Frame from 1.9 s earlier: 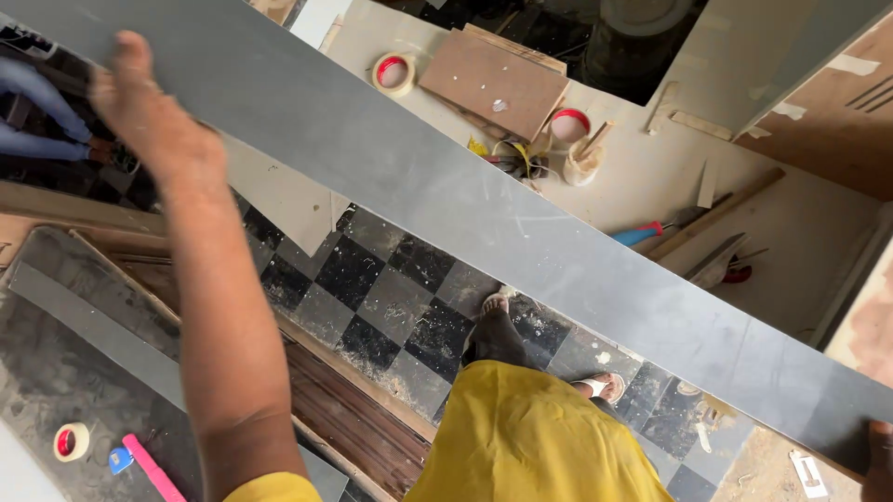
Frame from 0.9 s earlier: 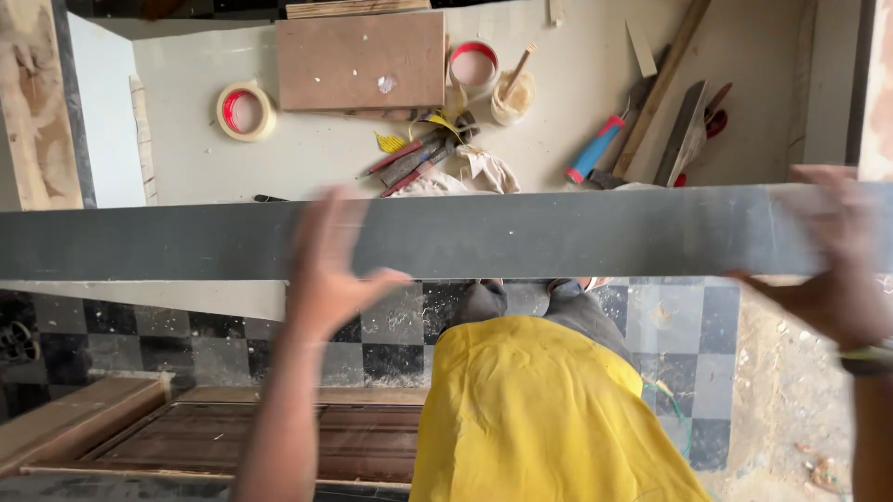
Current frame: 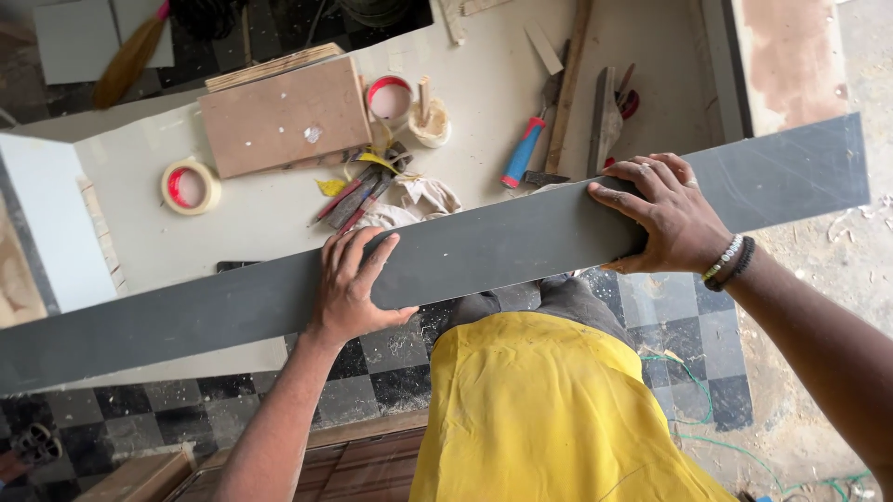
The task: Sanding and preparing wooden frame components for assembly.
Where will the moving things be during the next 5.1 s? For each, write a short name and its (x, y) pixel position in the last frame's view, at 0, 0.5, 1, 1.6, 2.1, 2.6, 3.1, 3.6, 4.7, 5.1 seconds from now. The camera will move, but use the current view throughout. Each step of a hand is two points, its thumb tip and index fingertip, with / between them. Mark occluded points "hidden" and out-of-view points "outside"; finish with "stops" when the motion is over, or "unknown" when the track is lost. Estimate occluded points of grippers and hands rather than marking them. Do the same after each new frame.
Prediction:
long grey laminate strip: (446, 258) (365, 269) (370, 248) outside outside outside outside outside outside outside
left hand: (411, 310)/(395, 235) (437, 313)/(380, 246) (427, 298)/(408, 308) outside outside outside outside outside outside outside
right hand: (609, 273)/(588, 191) (614, 236)/(601, 176) (634, 234)/(598, 174) (522, 466)/(465, 430) outside (413, 498)/(423, 476) outside outside outside (431, 457)/(442, 467)

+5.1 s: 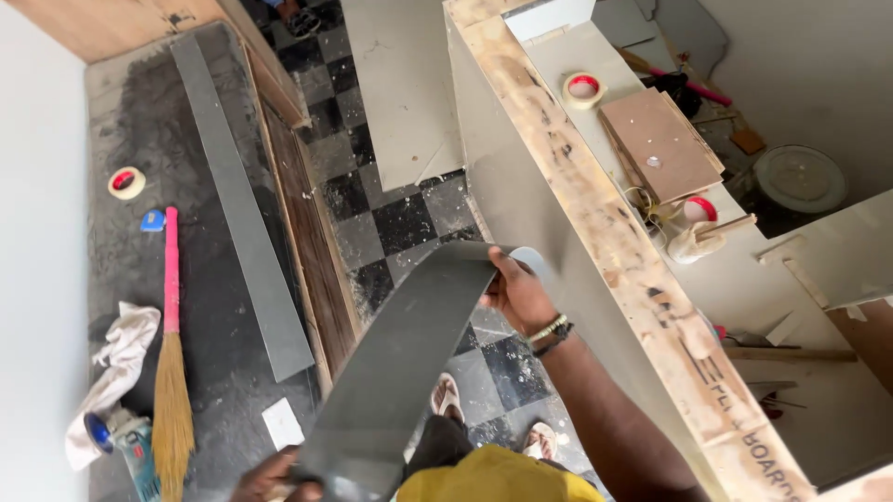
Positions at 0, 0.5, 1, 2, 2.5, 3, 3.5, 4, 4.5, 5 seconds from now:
long grey laminate strip: (377, 390) (365, 155) (404, 41) (494, 1) (506, 0) (503, 7) (503, 6) (503, 9) (504, 33) (506, 32)
left hand: (308, 483)/(314, 450) (403, 248)/(318, 174) (381, 84)/outside (517, 7)/outside (525, 20)/outside (523, 23)/outside (523, 24)/outside (524, 19)/outside (519, 23)/outside (521, 22)/outside
right hand: (491, 251)/(472, 265) (411, 117)/(403, 116) outside (549, 3)/(549, 26) (548, 4)/(549, 26) outside outside outside outside/(634, 3) outside

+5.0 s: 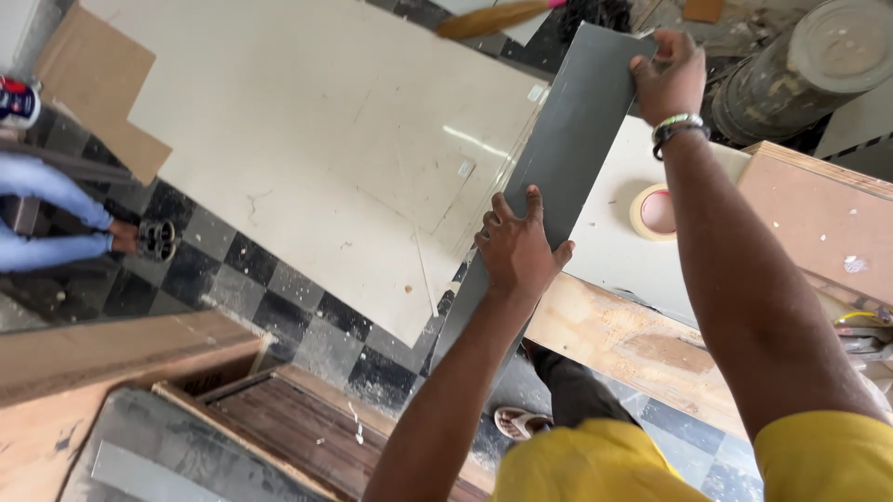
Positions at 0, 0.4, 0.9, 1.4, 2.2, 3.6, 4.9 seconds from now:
long grey laminate strip: (523, 237) (514, 273) (514, 260) (513, 275) (538, 229) (533, 259) (528, 253)
left hand: (570, 247)/(528, 187) (571, 251)/(529, 191) (564, 236)/(518, 182) (517, 229)/(493, 180) (524, 226)/(517, 180) (521, 240)/(557, 213) (517, 236)/(548, 213)
right hand: (638, 64)/(661, 42) (593, 189)/(614, 168) (575, 193)/(587, 185) (565, 187)/(577, 177) (571, 192)/(583, 183) (620, 117)/(634, 107) (748, 288)/(761, 297)

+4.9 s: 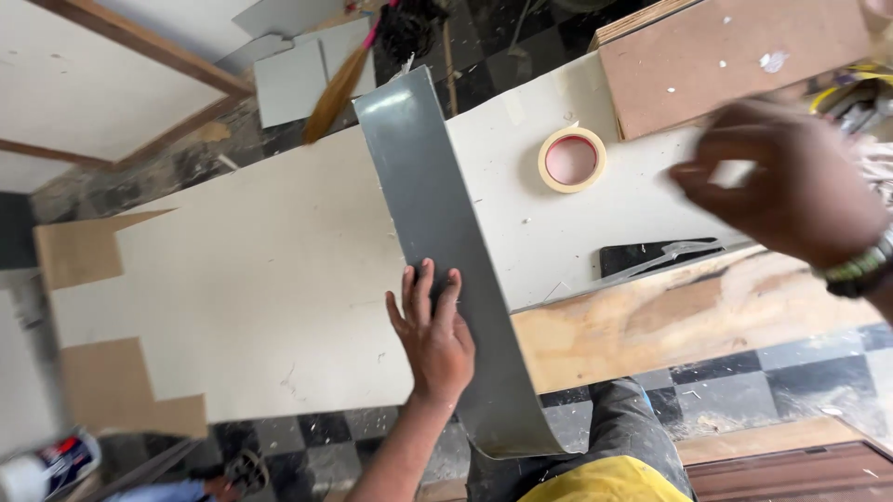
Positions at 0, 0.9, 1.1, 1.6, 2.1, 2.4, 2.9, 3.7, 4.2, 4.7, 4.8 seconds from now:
long grey laminate strip: (472, 321) (471, 339) (468, 330) (477, 349) (480, 365) (485, 357) (469, 322) (463, 330) (465, 339) (464, 324) (464, 326)
left hand: (452, 313)/(457, 275) (444, 312)/(446, 257) (433, 330)/(478, 261) (420, 333)/(493, 267) (432, 327)/(496, 272) (434, 331)/(498, 271) (418, 229)/(437, 162) (367, 136)/(408, 97) (363, 130)/(405, 94) (376, 107)/(409, 87) (380, 101)/(409, 88)
right hand: (668, 206)/(687, 202) (503, 343)/(559, 273) (496, 344)/(550, 274) (494, 339)/(551, 276) (450, 387)/(481, 358) (455, 381)/(482, 356) (467, 386)/(484, 366) (444, 390)/(471, 361) (442, 394)/(469, 362) (454, 396)/(478, 365) (454, 395)/(479, 364)

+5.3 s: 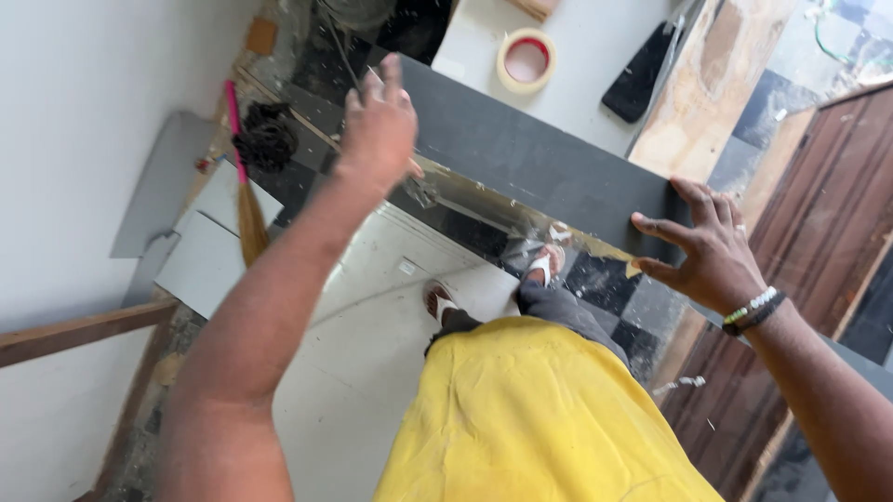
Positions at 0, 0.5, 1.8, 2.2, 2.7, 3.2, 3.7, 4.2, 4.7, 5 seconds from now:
long grey laminate strip: (621, 206) (623, 209) (649, 219) (643, 220) (646, 212) (648, 204) (610, 208) (619, 209) (555, 189) (533, 180)
red pen: hidden hidden hidden hidden hidden (814, 233) (689, 158) (719, 165) (711, 160) (702, 164)
left hand: (410, 165)/(398, 104) (488, 200)/(534, 117) (619, 215)/(575, 131) (637, 193)/(565, 120) unknown
right hand: (637, 272)/(635, 226) (635, 274)/(634, 229) (628, 270)/(630, 228) (703, 274)/(705, 219) unknown

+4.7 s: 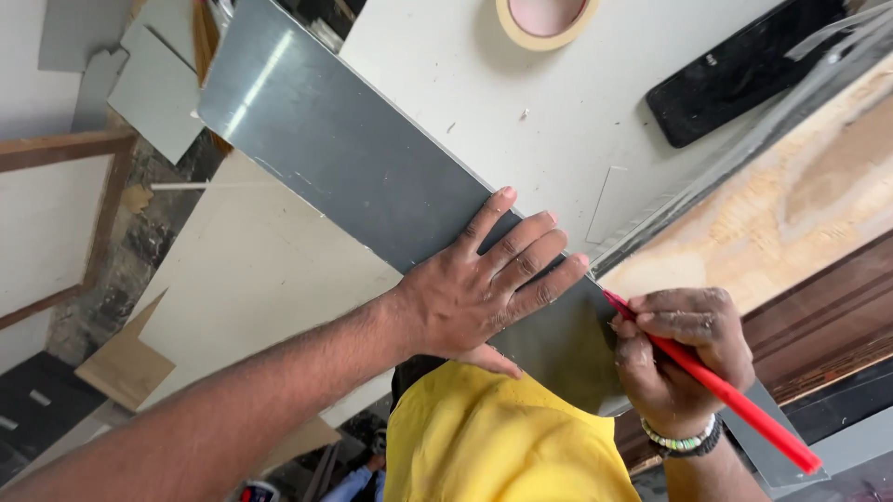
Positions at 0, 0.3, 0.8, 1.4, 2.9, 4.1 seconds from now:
long grey laminate strip: (488, 286) (467, 254) (447, 235) (438, 227) stops
red pen: (712, 381) (697, 373) (674, 357) (661, 357) stops
left hand: (517, 376)/(579, 257) (527, 377)/(579, 256) (522, 384)/(577, 262) (539, 358)/(574, 256) (546, 338)/(572, 254) (538, 361)/(572, 256)
right hand: (636, 321)/(649, 324) (626, 317)/(645, 318) (620, 330)/(648, 329) (606, 329)/(633, 323) stops

